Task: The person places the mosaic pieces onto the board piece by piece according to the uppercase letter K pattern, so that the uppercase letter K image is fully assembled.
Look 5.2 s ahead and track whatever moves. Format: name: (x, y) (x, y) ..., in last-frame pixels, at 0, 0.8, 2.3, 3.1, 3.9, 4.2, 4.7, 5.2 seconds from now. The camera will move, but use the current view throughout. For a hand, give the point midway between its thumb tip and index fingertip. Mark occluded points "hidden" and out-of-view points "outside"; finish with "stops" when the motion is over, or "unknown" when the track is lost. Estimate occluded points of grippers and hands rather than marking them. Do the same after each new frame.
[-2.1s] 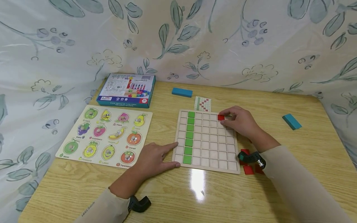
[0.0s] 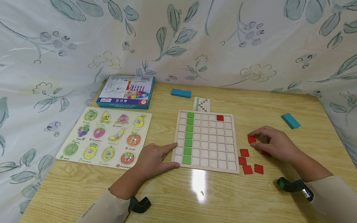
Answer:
red square mosaic tile: (252, 139) (245, 132) (214, 123) stops
right hand: (252, 140) (245, 133) (214, 123) (213, 124) (216, 123) (221, 125) (234, 130) (253, 139)

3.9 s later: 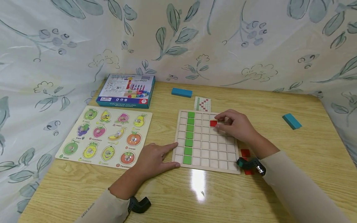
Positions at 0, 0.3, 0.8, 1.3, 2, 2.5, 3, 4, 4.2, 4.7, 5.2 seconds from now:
red square mosaic tile: (267, 154) (267, 154) (267, 154) (267, 154) (267, 152) (267, 151) (261, 147) (229, 131) (222, 129) (211, 128) (206, 128)
right hand: (217, 123) (222, 125) (235, 130) (254, 139) (267, 153) (267, 152) (261, 148) (228, 132) (223, 130) (211, 129) (206, 129)

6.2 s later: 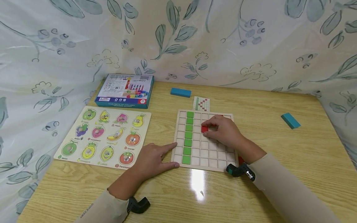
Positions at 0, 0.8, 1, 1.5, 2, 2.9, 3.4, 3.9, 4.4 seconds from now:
red square mosaic tile: (244, 153) (244, 153) (244, 153) (244, 153) (244, 152) (245, 149) (240, 143) (221, 139) (203, 136)
right hand: (204, 130) (220, 132) (226, 135) (239, 146) (246, 153) (247, 151) (241, 146) (222, 141) (205, 138)

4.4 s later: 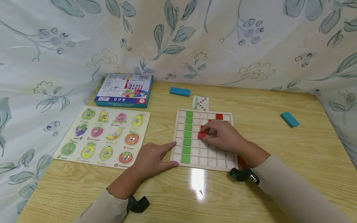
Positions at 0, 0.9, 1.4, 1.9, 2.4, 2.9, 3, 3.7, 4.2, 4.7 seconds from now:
red square mosaic tile: (241, 160) (241, 160) (241, 160) (241, 160) (241, 160) (241, 160) (241, 160) (241, 158) (241, 155) (227, 147)
right hand: (204, 137) (197, 136) (199, 137) (209, 142) (225, 151) (240, 159) (241, 160) (242, 157) (243, 152) (229, 146)

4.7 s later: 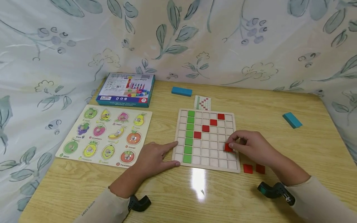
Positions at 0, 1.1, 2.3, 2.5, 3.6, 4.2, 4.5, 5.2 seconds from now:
red square mosaic tile: (229, 147) (206, 143) stops
red square mosaic tile: (261, 168) (261, 168) (261, 168) (261, 168) (261, 168) (260, 168) (260, 167) (246, 160)
right hand: (231, 146) (207, 141) (207, 144) (211, 146) (251, 164) (260, 170) (259, 168) (244, 162)

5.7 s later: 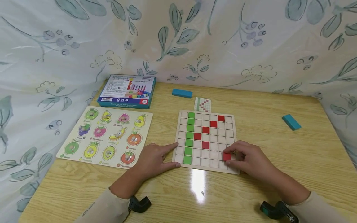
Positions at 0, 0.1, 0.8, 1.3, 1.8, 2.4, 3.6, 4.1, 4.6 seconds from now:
red square mosaic tile: (227, 157) (223, 157) (215, 154) stops
red square mosaic tile: (247, 171) (247, 171) (247, 171) (247, 171) (247, 171) (247, 171) (244, 165) (226, 165) (224, 164)
right hand: (227, 158) (224, 158) (214, 156) (214, 156) (218, 157) (242, 166) (243, 168) (226, 168) (223, 168)

